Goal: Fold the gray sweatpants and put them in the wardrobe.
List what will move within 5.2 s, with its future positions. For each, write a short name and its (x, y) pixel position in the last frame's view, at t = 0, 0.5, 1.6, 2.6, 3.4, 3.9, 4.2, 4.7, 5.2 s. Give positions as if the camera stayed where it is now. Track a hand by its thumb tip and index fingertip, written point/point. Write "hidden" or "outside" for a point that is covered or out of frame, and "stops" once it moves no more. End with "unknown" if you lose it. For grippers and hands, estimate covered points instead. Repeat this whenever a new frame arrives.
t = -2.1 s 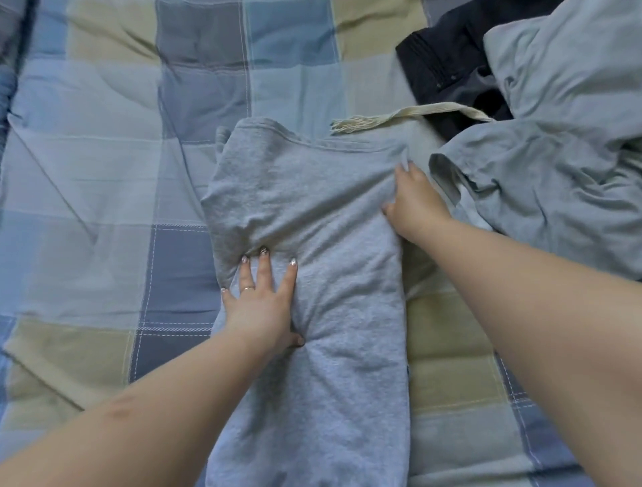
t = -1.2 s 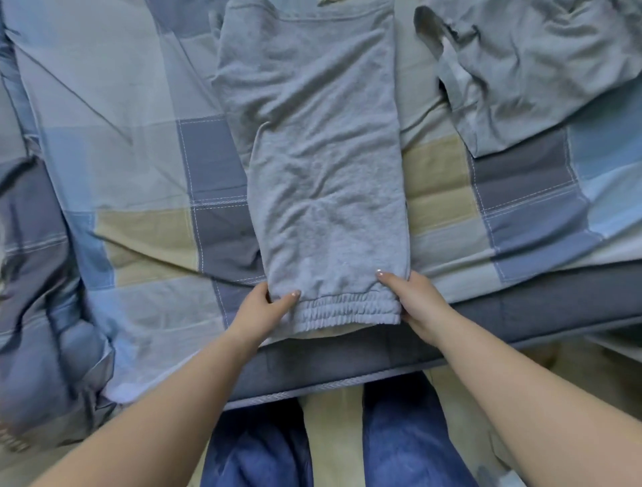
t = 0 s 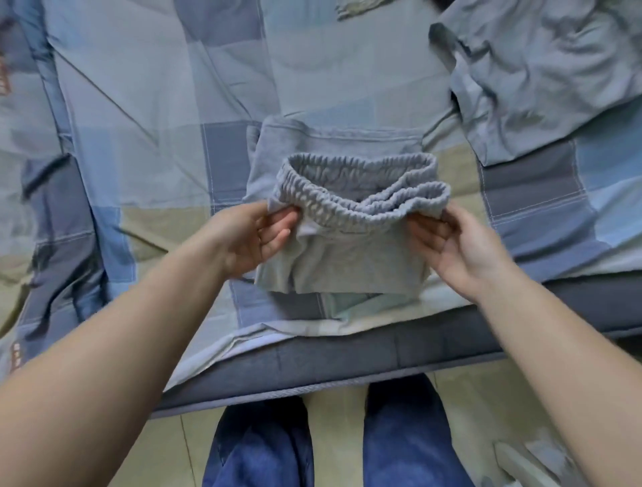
light gray sweatpants: (346, 221) (341, 199) (339, 186) (332, 201) hidden hidden hidden hidden hidden
left hand: (283, 201)/(290, 203) (279, 154)/(278, 154) (336, 195)/(330, 158) (286, 172)/(263, 147) unknown
right hand: (438, 204)/(422, 204) (411, 152)/(410, 146) (349, 196)/(351, 160) (383, 179)/(394, 160) unknown

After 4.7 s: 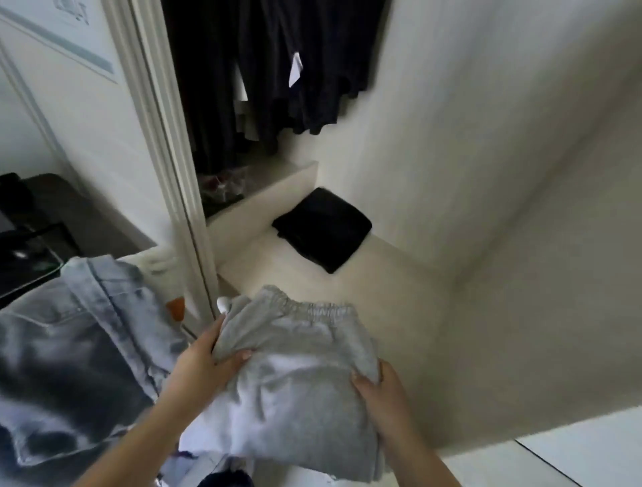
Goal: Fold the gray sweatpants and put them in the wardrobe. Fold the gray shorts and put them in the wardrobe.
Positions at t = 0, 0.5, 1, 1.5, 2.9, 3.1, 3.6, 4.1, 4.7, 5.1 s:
light gray sweatpants: (291, 387) (349, 297) (368, 309) (373, 310) (408, 278) (408, 278) (408, 278) hidden hidden hidden
left hand: (251, 347)/(232, 307) (326, 268)/(327, 245) (344, 287)/(340, 266) (361, 324)/(363, 302) (383, 258)/(384, 257) (367, 240)/(370, 236) (248, 183)/(250, 178) outside unknown
right hand: (351, 371)/(357, 362) (394, 305)/(395, 308) (408, 321)/(421, 324) (372, 317)/(388, 319) (416, 268)/(416, 268) (405, 245)/(404, 240) (284, 179)/(278, 170) outside unknown

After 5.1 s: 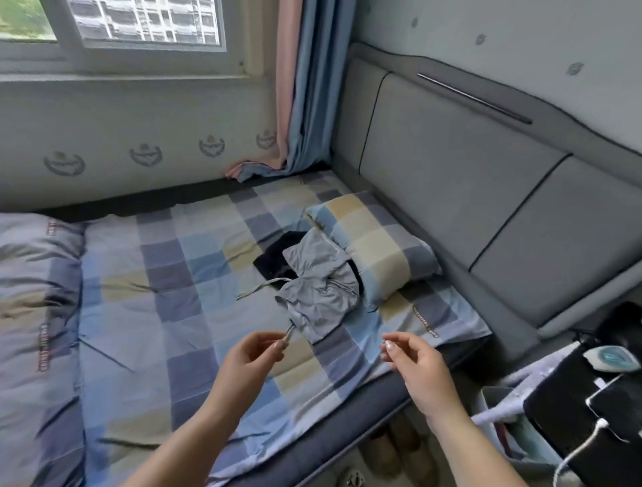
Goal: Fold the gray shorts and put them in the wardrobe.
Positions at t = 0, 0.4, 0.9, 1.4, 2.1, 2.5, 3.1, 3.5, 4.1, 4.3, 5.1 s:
gray drawstring shorts: (321, 284) (321, 284) (321, 284) (323, 279) (322, 274) (316, 281) (230, 252) (136, 261) (78, 298) (86, 296) (130, 283)
left hand: (281, 341)/(286, 337) (314, 283)/(317, 283) (347, 289)/(344, 283) (357, 297)/(345, 279) (323, 247)/(330, 246) (305, 241)/(302, 234) (226, 146)/(231, 142) (34, 79)/(39, 52) outside outside outside
right hand: (388, 345)/(382, 341) (384, 281)/(380, 277) (360, 285)/(361, 282) (346, 279)/(350, 282) (336, 275)/(332, 267) (314, 245)/(315, 246) (241, 249)/(240, 218) (208, 245)/(208, 249) (256, 133)/(245, 138) (255, 138)/(235, 145) (293, 124)/(267, 119)

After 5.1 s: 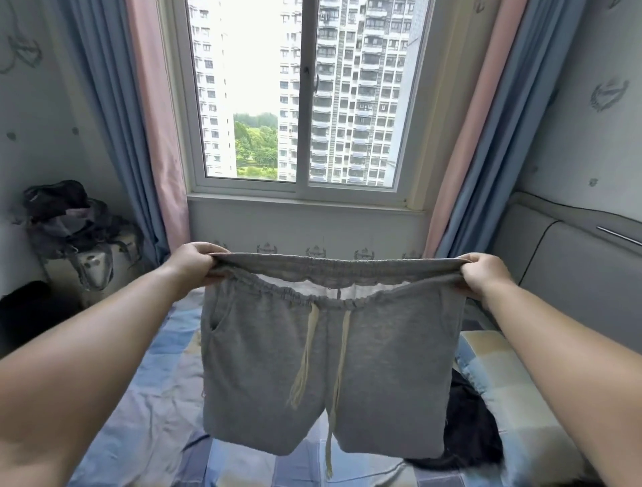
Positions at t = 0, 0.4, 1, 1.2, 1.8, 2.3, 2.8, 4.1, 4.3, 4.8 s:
gray drawstring shorts: (329, 356) (329, 388) outside outside outside outside outside outside outside outside
left hand: (207, 264)/(229, 258) (218, 303)/(233, 295) (171, 473)/(183, 467) outside (242, 412)/(243, 408) (268, 406)/(263, 395) (240, 455)/(235, 450) outside outside outside
right hand: (468, 270)/(448, 264) (455, 314)/(447, 306) outside/(509, 483) outside (418, 436)/(406, 433) (372, 421)/(371, 411) (294, 439)/(294, 434) (379, 459)/(385, 440) outside outside

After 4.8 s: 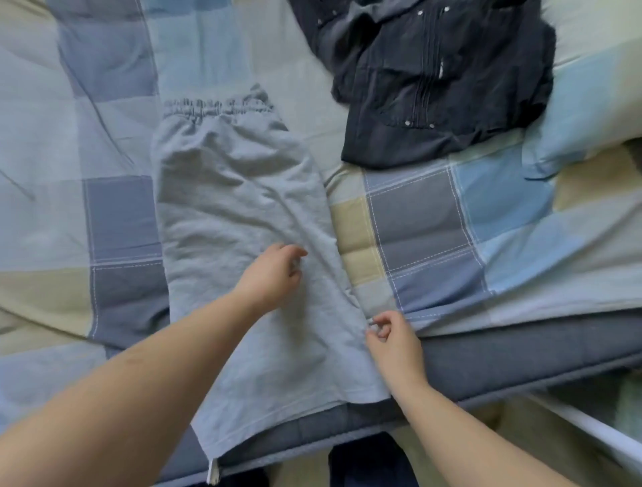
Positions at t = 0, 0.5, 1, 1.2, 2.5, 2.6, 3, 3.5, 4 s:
gray drawstring shorts: (261, 271) (264, 243) (258, 234) (256, 242) (254, 278) (252, 273) (229, 209) (240, 188) (243, 184)
left hand: (295, 271)/(304, 253) (201, 139)/(199, 120) (161, 140)/(155, 135) (167, 177)/(146, 166) (189, 438)/(181, 408) (160, 413)/(146, 381) (101, 175)/(97, 175) (146, 163)/(133, 176) (193, 173)/(186, 174)
right hand: (367, 332)/(374, 324) (269, 107)/(270, 119) (258, 89)/(260, 73) (256, 117)/(280, 95) (384, 372)/(380, 347) (383, 353)/(375, 345) (308, 122)/(306, 119) (288, 138)/(304, 147) (274, 166)/(291, 164)

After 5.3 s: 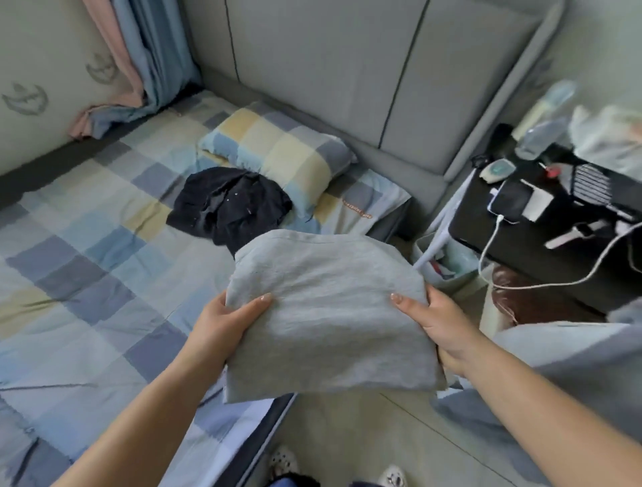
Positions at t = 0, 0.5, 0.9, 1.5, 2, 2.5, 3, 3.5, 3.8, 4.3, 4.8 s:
gray drawstring shorts: (329, 316) outside hidden hidden outside hidden outside outside outside outside outside
left hand: (272, 292)/(267, 288) outside outside outside outside outside outside outside outside outside outside
right hand: (390, 293)/(388, 281) outside unknown

